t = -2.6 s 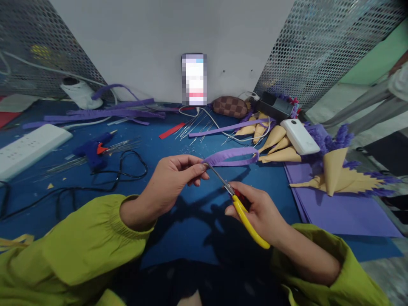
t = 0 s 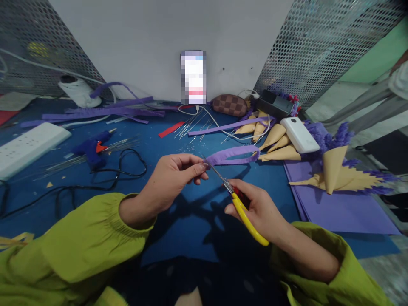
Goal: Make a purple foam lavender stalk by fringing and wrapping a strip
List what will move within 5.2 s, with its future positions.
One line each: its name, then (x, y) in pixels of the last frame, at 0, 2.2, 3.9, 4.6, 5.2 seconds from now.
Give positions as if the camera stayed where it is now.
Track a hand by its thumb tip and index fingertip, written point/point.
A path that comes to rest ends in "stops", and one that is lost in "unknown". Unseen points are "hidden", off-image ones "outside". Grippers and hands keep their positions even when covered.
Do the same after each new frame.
yellow-handled scissors: (238, 201) (250, 138) (237, 134) stops
fringed purple foam strip: (235, 153) (197, 148) stops
left hand: (212, 166)/(209, 168) (60, 148)/(68, 144) (203, 179)/(214, 180) (193, 122)/(190, 118) (196, 123)/(192, 117)
right hand: (221, 207)/(223, 192) (245, 135)/(257, 130) (211, 197)/(176, 169) (226, 160)/(228, 156) (222, 164)/(227, 161)

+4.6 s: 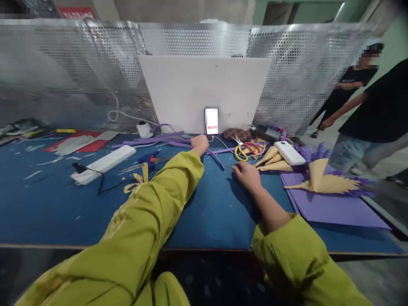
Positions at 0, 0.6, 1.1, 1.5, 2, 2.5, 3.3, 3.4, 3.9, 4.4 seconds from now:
fringed purple foam strip: (214, 156) (214, 156) (214, 156) (214, 156) (214, 156) (214, 156) (214, 156) (214, 156) (180, 171) (209, 186)
blue hot glue gun: (149, 160) (149, 160) (149, 160) (149, 160) hidden hidden (198, 126) (233, 129) (245, 150) (242, 154)
thin metal stem wire: hidden hidden hidden hidden (249, 182) (252, 191) stops
left hand: (211, 143)/(209, 141) (213, 145)/(210, 142) (204, 140)/(201, 137) (229, 156)/(227, 157) (162, 162)/(160, 166) (150, 199)/(151, 213) (146, 195)/(149, 200) (153, 184)/(157, 185) (212, 168)/(211, 171) (222, 173)/(224, 179)
right hand: (233, 167)/(236, 166) (231, 170)/(235, 170) (231, 170)/(234, 169) (239, 154)/(234, 153) (247, 175)/(251, 177) unknown

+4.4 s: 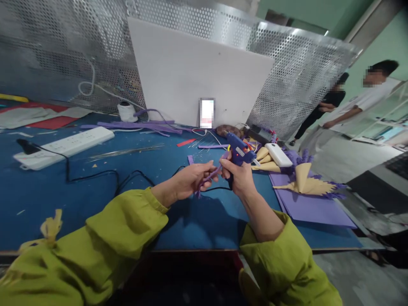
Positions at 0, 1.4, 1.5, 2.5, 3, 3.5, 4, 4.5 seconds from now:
fringed purple foam strip: (203, 181) (193, 198) (189, 193) (189, 193) (190, 192) stops
blue hot glue gun: (238, 150) (235, 159) (233, 162) (225, 168) (225, 168) (224, 168) (222, 168) (221, 167)
left hand: (218, 168)/(219, 175) (208, 156)/(208, 159) (206, 153)/(205, 155) (205, 154)/(205, 153) (205, 154)/(205, 154) (204, 154)/(204, 153) stops
right hand: (222, 159)/(229, 159) (219, 162)/(222, 163) (218, 166)/(221, 167) (209, 174)/(215, 177) stops

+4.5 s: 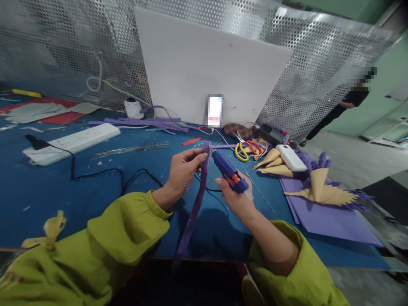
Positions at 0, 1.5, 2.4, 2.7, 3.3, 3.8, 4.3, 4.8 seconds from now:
fringed purple foam strip: (197, 204) (197, 203) (196, 203) (198, 204) (198, 208) (201, 211) (203, 213) (204, 216)
thin metal stem wire: (261, 194) (261, 194) (261, 194) (261, 194) hidden hidden (247, 175) (249, 175)
left hand: (210, 154)/(209, 153) (204, 151)/(207, 150) (202, 150)/(203, 146) (202, 150)/(200, 147) (205, 152)/(200, 149) (208, 156)/(205, 153) (210, 159)/(210, 156) (211, 161)/(210, 158)
right hand: (213, 178)/(224, 185) (211, 180)/(225, 188) (209, 181)/(223, 187) (214, 173)/(226, 178) (227, 161)/(225, 169) unknown

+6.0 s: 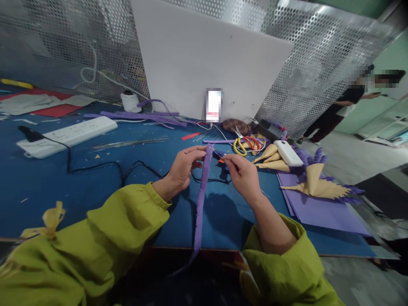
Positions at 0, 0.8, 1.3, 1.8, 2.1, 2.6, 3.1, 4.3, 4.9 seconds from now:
fringed purple foam strip: (200, 207) (203, 210) (204, 212) (211, 214) (207, 214) (205, 213) (203, 213) (207, 215) (202, 215)
left hand: (208, 153)/(212, 151) (215, 156)/(216, 159) (213, 157)/(214, 161) (213, 156)/(212, 163) (215, 157)/(213, 164) (215, 157)/(214, 162) (213, 160)/(213, 163) (219, 163)/(216, 167) (216, 165)/(211, 170)
right hand: (227, 160)/(220, 160) (220, 163)/(216, 156) (222, 163)/(215, 156) (226, 163)/(213, 159) (223, 164)/(218, 157) (221, 166)/(221, 159) (220, 166)/(219, 159) (221, 165)/(221, 163) (224, 163)/(217, 164)

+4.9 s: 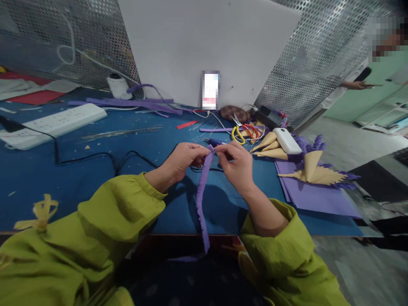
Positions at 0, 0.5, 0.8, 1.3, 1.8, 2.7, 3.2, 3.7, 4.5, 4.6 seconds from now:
fringed purple foam strip: (199, 204) (198, 206) (196, 203) (198, 203) (199, 203) (196, 201) (195, 200) (194, 202) (188, 198) (187, 198)
thin metal stem wire: (241, 168) (246, 174) (240, 171) (240, 172) (241, 174) (241, 168) (241, 171) (250, 172) (236, 173) (236, 173)
right hand: (221, 152)/(213, 152) (218, 154)/(209, 153) (218, 154)/(210, 152) (220, 156)/(213, 154) (219, 155)/(212, 155) (216, 156)/(217, 153) (219, 154)/(214, 152) (219, 154)/(209, 153) (213, 157)/(214, 156) (213, 158)/(214, 156)

